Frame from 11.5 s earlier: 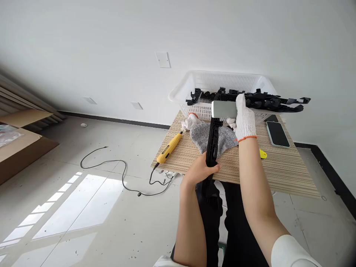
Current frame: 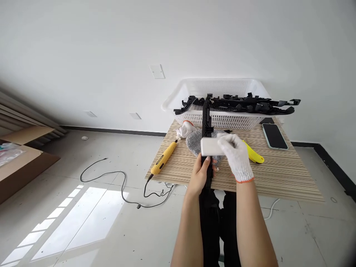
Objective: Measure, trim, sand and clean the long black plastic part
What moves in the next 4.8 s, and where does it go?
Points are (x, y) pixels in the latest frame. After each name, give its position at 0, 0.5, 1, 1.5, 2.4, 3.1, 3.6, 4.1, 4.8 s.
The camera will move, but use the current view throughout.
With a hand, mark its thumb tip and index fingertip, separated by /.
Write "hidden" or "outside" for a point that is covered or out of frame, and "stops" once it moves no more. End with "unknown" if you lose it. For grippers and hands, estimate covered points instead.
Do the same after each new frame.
white rectangular sanding block: (215, 146) (222, 155) (224, 146) (238, 144) (219, 157) (219, 157) (212, 153) (210, 158) (220, 149)
right hand: (220, 139)/(223, 140) (231, 141)/(232, 146) (228, 142)/(233, 148) (232, 148)/(239, 151) (223, 149)/(229, 153) (221, 149)/(228, 152) (215, 148)/(220, 151) (213, 152)/(221, 155) (223, 151)/(230, 154)

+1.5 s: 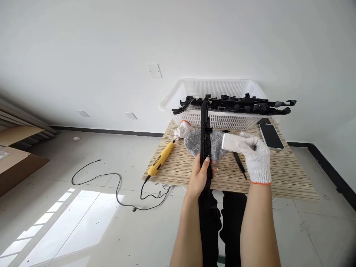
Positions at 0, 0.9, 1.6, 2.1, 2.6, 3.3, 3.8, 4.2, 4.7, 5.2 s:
white rectangular sanding block: (236, 144) (218, 157) (218, 157) (210, 153) (209, 158) (219, 149) (221, 154) (218, 151) stops
right hand: (230, 148)/(237, 151) (221, 148)/(228, 152) (220, 148)/(226, 152) (213, 148)/(218, 151) (212, 152)/(220, 155) (222, 150)/(229, 154) (222, 151)/(229, 154) (219, 151)/(224, 152) (221, 165)/(220, 150) (220, 159)/(222, 146)

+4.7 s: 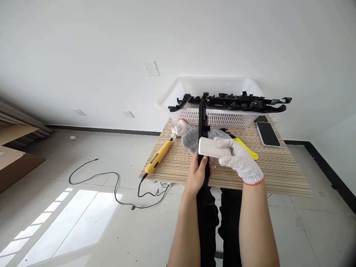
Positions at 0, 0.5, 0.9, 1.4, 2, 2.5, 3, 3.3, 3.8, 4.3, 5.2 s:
white rectangular sanding block: (214, 148) (213, 150) (200, 143) (204, 142) (210, 141) (214, 141) (219, 136) (220, 137) (214, 134) (215, 137) (212, 144)
left hand: (207, 155)/(208, 158) (208, 154)/(208, 157) (209, 155)/(209, 156) (212, 168)/(208, 156) (210, 157)/(211, 160) (206, 155)/(209, 158) (201, 158)/(210, 155) (201, 157)/(212, 154) (200, 158)/(212, 162) (199, 159)/(208, 158) (203, 155)/(207, 147)
right hand: (218, 162)/(217, 148) (217, 156)/(219, 144) (203, 151)/(205, 141) unknown

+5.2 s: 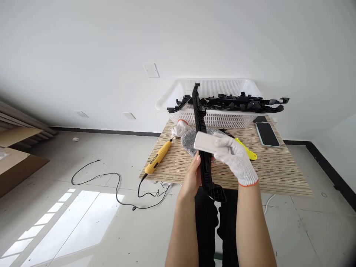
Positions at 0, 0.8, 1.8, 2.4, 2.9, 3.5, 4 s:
long black plastic part: (203, 144) (203, 145) (204, 144) (200, 147) (199, 148) (203, 150) (205, 153)
white rectangular sanding block: (210, 144) (213, 139) (208, 148) (215, 136) (215, 138) (216, 140) (214, 145)
left hand: (201, 155)/(205, 147) (202, 155)/(201, 145) (200, 154)/(206, 154) (196, 157)/(207, 158) stops
right hand: (214, 150)/(218, 141) (217, 151)/(220, 143) (214, 155)/(216, 146) (216, 152)/(220, 144) (217, 153)/(221, 144) stops

